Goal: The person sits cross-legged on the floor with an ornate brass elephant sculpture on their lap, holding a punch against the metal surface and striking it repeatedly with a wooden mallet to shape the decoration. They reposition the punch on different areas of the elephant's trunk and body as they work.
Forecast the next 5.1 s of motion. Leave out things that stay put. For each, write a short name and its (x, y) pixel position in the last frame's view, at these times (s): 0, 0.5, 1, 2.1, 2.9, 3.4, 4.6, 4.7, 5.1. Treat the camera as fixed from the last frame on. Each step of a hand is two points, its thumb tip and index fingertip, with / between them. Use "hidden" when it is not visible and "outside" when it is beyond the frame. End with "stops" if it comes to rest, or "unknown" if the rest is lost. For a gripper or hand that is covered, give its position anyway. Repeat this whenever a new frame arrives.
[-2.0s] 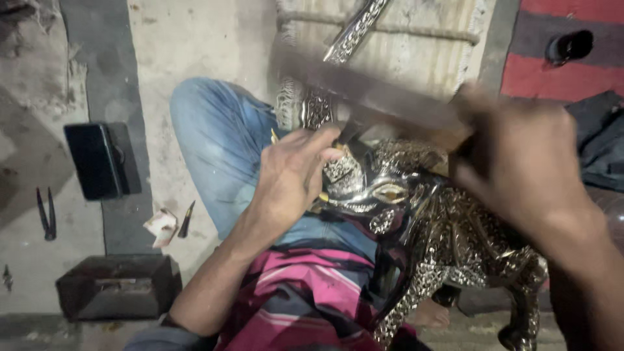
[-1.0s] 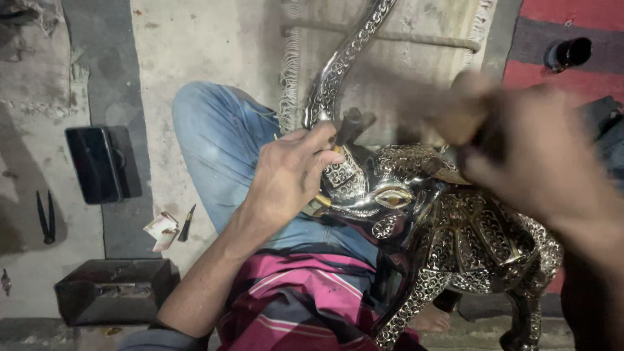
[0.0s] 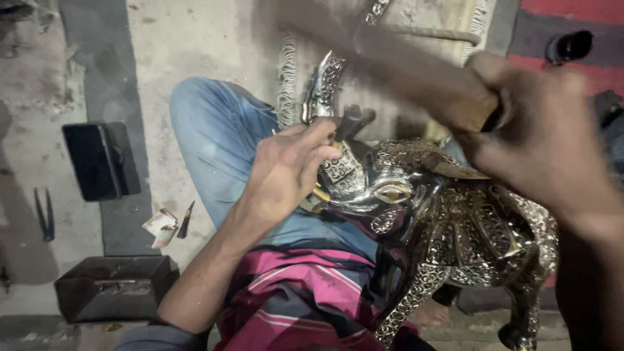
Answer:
wooden mallet: (400, 66) (474, 48) (471, 89) (426, 55) (448, 45) (459, 43) (477, 42) (439, 39) (439, 59)
metal punch with yellow band: (343, 130) (344, 128) (346, 129) (346, 128) (346, 120) (349, 118) (357, 107) stops
left hand: (330, 150)/(333, 127) (333, 149)/(334, 126) (325, 148)/(335, 120) (330, 147)/(334, 127) (341, 142)/(334, 120) (338, 141)/(337, 115) (349, 137)/(349, 105) (348, 136)/(347, 103) (351, 138)/(349, 109)
right hand: (473, 123)/(465, 123) (442, 125)/(464, 119) (459, 117)/(467, 124) (468, 127)/(467, 108) (439, 125)/(448, 96) (440, 104)/(457, 96) (428, 93)/(451, 83) (429, 87)/(447, 68) (450, 99)/(446, 84)

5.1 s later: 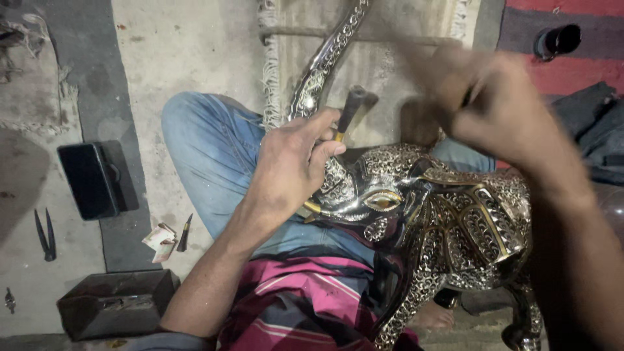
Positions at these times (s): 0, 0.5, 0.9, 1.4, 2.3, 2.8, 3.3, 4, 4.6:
wooden mallet: (424, 63) (398, 71) (385, 75) (393, 57) (392, 80) (455, 43) (470, 39) (400, 54) (404, 71)
metal punch with yellow band: (347, 115) (348, 116) (349, 118) (350, 115) (344, 113) (337, 109) (337, 107) (340, 110) (343, 110)
left hand: (342, 146)/(339, 117) (340, 144)/(338, 112) (340, 139)/(342, 112) (337, 136)/(341, 109) (329, 136)/(334, 107) (331, 139)/(329, 114) (331, 134)/(329, 107) (329, 137)/(328, 109) (326, 141)/(338, 114)
right hand: (438, 102)/(433, 87) (457, 98)/(451, 85) (457, 114)/(455, 96) (442, 101)/(462, 105) (446, 119)/(453, 107) (426, 102)/(440, 90) (426, 100)/(439, 89) (443, 108)/(426, 76) (438, 115)/(443, 99)

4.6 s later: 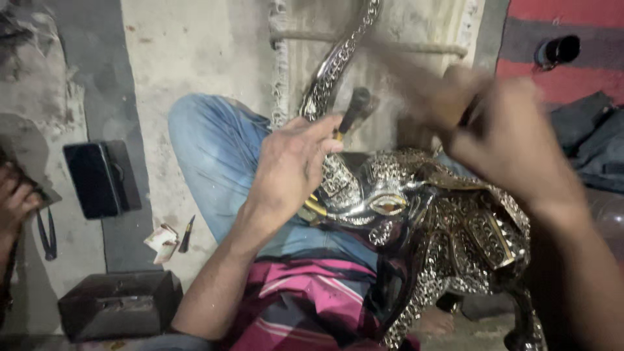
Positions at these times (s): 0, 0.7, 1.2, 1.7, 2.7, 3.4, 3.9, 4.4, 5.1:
wooden mallet: (409, 78) (466, 60) (417, 48) (423, 55) (498, 50) (389, 80) (421, 78) (395, 84) (457, 57)
metal punch with yellow band: (349, 115) (335, 123) (331, 123) (328, 126) (333, 127) (334, 131) (335, 131) (338, 132) (341, 134)
left hand: (331, 145)/(343, 119) (334, 150)/(328, 124) (331, 148)/(322, 133) (326, 149)/(321, 125) (329, 152)/(318, 134) (328, 154)/(321, 135) (321, 154)/(323, 128) (320, 156)/(325, 128) (319, 159)/(330, 126)
right hand: (442, 121)/(447, 106) (451, 128)/(463, 87) (434, 114)/(441, 37) (437, 129)/(435, 44) (432, 116)/(445, 88) (446, 119)/(447, 98) (435, 127)/(440, 120) (448, 124)/(459, 116) (434, 137)/(439, 120)

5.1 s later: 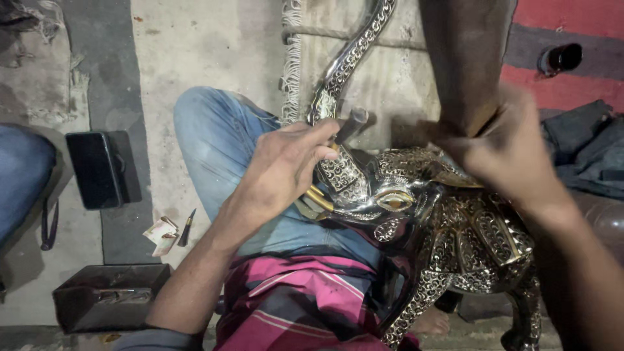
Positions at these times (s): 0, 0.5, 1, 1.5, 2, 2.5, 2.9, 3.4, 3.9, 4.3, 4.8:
wooden mallet: (466, 59) (398, 92) (449, 53) (384, 60) (487, 38) (499, 38) (394, 55) (396, 56) (483, 42) (367, 38) (328, 97)
metal punch with yellow band: (347, 131) (329, 115) (329, 117) (333, 119) (335, 117) (332, 120) (333, 122) (330, 121) (319, 106) (321, 112) (320, 137)
left hand: (325, 155)/(337, 123) (325, 138)/(321, 111) (331, 144)/(319, 125) (329, 143)/(318, 126) (329, 144)/(320, 127) (326, 142)/(322, 127) (326, 144)/(324, 126) (324, 147)/(319, 128) (326, 135)/(317, 108) (327, 140)/(318, 115) (324, 153)/(319, 144)
right hand: (440, 136)/(446, 120) (449, 121)/(460, 112) (457, 97)/(465, 89) (432, 112)/(443, 86) (437, 93)/(477, 93) (441, 96)/(444, 85) (441, 124)/(452, 102) (454, 120)/(455, 97) (436, 88)/(455, 59) (428, 84)/(428, 57) (425, 119)/(394, 84)

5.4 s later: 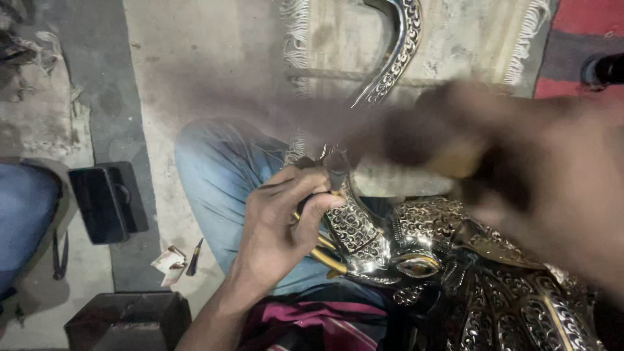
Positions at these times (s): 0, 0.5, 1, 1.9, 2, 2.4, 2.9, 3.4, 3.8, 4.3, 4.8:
wooden mallet: (341, 127) (300, 97) (354, 129) (434, 109) (555, 86) (462, 87) (513, 94) (447, 114) (437, 64) (441, 67) (522, 76)
metal punch with yellow band: (336, 175) (340, 178) (339, 178) (368, 160) (369, 158) (368, 159) (365, 159) (356, 154) (359, 145) (355, 147) (355, 150)
left hand: (333, 197)/(335, 190) (330, 199)/(340, 194) (336, 196)/(338, 186) (358, 191)/(357, 164) (357, 189)/(356, 164) (354, 189)/(355, 170) (353, 190)/(356, 171) (352, 186)/(349, 154) (350, 179)/(345, 142) (352, 180)/(346, 151) (353, 183)/(348, 152)
right hand: (474, 183)/(433, 110) (455, 182)/(429, 104) (477, 190)/(442, 90) (487, 152)/(491, 128) (498, 161)/(525, 129) (511, 173)/(499, 150) (489, 173)/(495, 160) (476, 179)/(493, 158) (483, 132)/(489, 100) (474, 128)/(464, 101) (474, 129)/(492, 110)

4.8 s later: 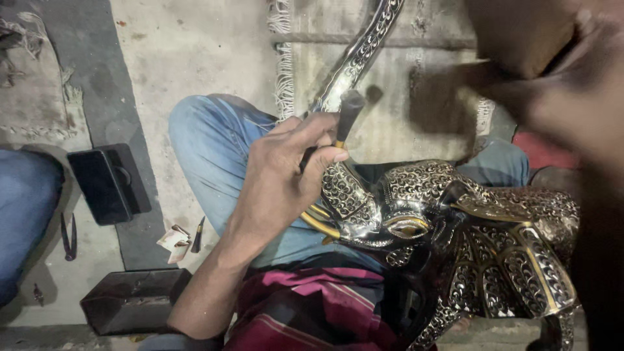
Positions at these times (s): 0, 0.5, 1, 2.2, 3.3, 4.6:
wooden mallet: (517, 34) (525, 37) (542, 28) (393, 69) (465, 81) (514, 54)
metal punch with yellow band: (346, 119) (348, 117) (350, 116) (329, 112) (374, 102) (379, 100)
left hand: (345, 152)/(340, 121) (344, 149)/(344, 118) (342, 148)/(340, 117) (330, 139)/(330, 114) (356, 136)/(360, 111) (349, 129)/(371, 98)
right hand: (468, 94)/(486, 73) (488, 94)/(512, 85) (504, 103)/(489, 72) (479, 124)/(495, 117) (473, 147)/(475, 111) (477, 119)/(497, 106)

